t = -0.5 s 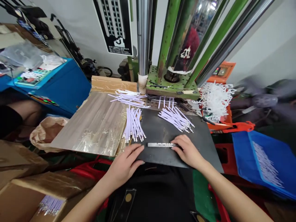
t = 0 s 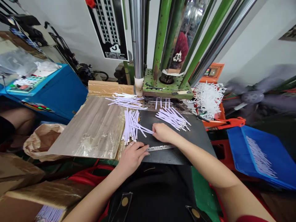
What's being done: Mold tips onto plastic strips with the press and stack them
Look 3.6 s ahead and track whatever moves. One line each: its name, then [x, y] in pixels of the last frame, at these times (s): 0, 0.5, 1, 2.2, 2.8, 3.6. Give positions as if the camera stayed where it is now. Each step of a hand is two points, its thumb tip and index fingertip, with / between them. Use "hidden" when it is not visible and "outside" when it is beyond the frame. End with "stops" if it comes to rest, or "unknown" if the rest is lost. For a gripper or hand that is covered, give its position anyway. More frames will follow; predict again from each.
lavender plastic strip: hidden [160, 124] [146, 146] [161, 169] stops
lavender plastic strip: [144, 129] [167, 124] [185, 159] [177, 165] stops
lavender plastic strip: hidden [148, 126] [148, 126] [190, 149] [186, 170] [180, 169]
lavender plastic strip: hidden hidden hidden hidden [124, 148] [154, 171]
left hand: [147, 153]/[148, 147] [162, 138]/[165, 139] [156, 147]/[158, 148] [151, 136]/[154, 138] [143, 146]/[144, 148] [135, 141]/[138, 133]
right hand: [155, 133]/[153, 134] [162, 141]/[167, 143] [169, 148]/[166, 151] [175, 145]/[174, 148] [174, 150]/[170, 153] [182, 143]/[179, 143]

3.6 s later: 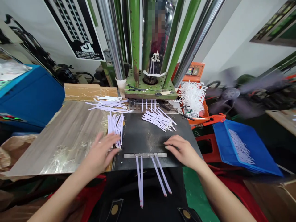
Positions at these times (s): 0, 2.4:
bunch of four lavender strips: [149, 105] [145, 94]
left hand: [117, 148]/[121, 139] [147, 95]/[145, 97]
right hand: [167, 146]/[163, 146] [150, 83]/[153, 86]

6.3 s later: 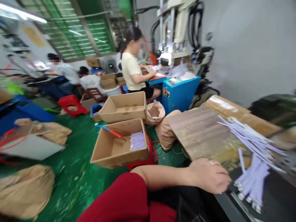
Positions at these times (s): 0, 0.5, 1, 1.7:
slotted metal jig bar: [244, 208] [244, 208] [244, 208] outside
left hand: [223, 182]/[223, 178] [222, 179]/[222, 176] [220, 178]/[223, 177] [236, 197]/[234, 194]

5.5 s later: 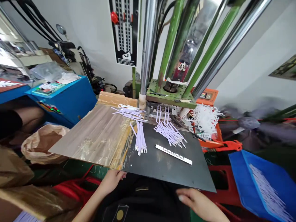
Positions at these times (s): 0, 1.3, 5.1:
slotted metal jig bar: [173, 154] [173, 154] [141, 171]
left hand: [125, 171]/[126, 177] [126, 173]/[127, 178] [151, 158]/[155, 156]
right hand: [183, 201]/[174, 199] [175, 146]/[167, 140] unknown

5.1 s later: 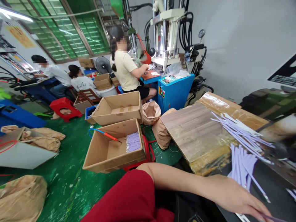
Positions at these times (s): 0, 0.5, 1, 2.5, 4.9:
slotted metal jig bar: [243, 218] outside outside [249, 219] outside
left hand: [259, 221]/outside outside outside [233, 206]/[256, 208] outside

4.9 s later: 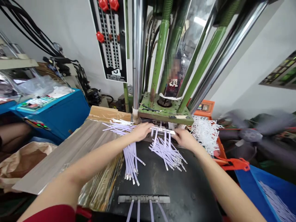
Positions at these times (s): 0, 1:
slotted metal jig bar: [163, 130] [172, 184]
left hand: [153, 134]/[155, 132] [156, 178]/[159, 176]
right hand: [172, 133]/[171, 133] [178, 170]/[176, 172]

